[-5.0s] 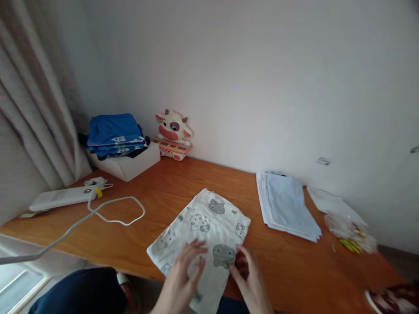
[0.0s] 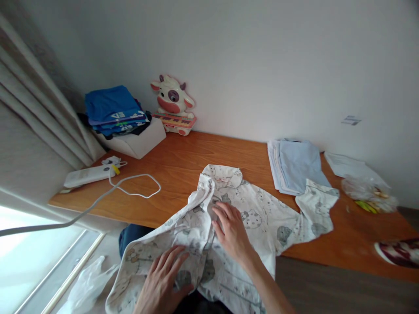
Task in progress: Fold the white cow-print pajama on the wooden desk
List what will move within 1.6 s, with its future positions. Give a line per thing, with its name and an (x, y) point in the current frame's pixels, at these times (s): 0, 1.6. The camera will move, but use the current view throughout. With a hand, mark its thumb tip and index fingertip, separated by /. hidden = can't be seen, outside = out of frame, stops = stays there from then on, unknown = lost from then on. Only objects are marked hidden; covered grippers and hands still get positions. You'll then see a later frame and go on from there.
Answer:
white cow-print pajama top: (216, 240) (215, 225)
left hand: (182, 275)/(189, 258) (170, 238)/(169, 224)
right hand: (217, 221)/(213, 209) (233, 218)/(231, 202)

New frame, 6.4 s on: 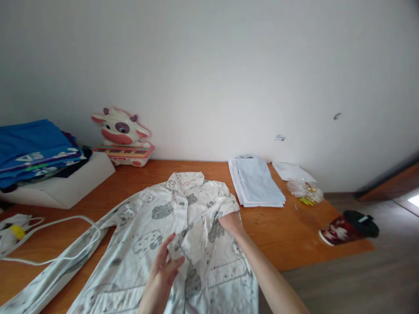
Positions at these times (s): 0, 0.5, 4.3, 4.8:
left hand: (182, 249)/(176, 232) (187, 258)/(194, 252) (170, 280)/(151, 266) (162, 268)/(142, 250)

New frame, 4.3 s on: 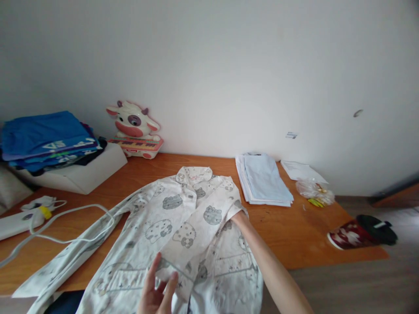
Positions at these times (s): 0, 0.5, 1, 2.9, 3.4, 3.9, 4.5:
white cow-print pajama top: (183, 240) (184, 239) (182, 245) (175, 252) (176, 248) (184, 244) (189, 238)
left hand: (178, 265)/(159, 251) (171, 254)/(152, 236) (164, 259)/(148, 240) (38, 297)/(43, 294) outside (153, 312)/outside (149, 226)/(152, 220)

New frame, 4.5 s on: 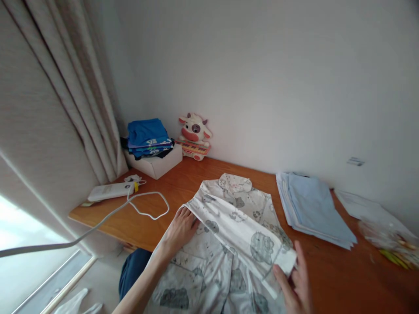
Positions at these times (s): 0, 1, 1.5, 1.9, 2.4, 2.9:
white cow-print pajama top: (226, 244) (228, 247) (226, 247) (225, 237) (223, 235) (227, 242)
right hand: (274, 263)/(286, 242) (263, 276)/(271, 254) (209, 196)/(211, 193) (213, 185)/(210, 186) (208, 179)/(209, 176) (252, 245)/(251, 238)

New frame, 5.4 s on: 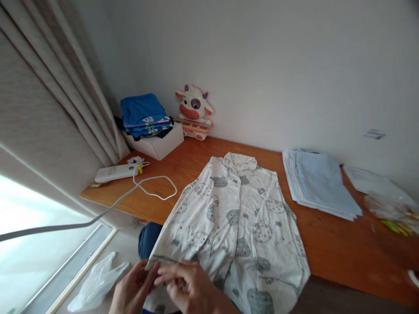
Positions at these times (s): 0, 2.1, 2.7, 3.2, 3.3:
white cow-print pajama top: (232, 231) (245, 236) (250, 230) (251, 232) (251, 234)
right hand: (167, 292)/(155, 276) (233, 181)/(229, 168) stops

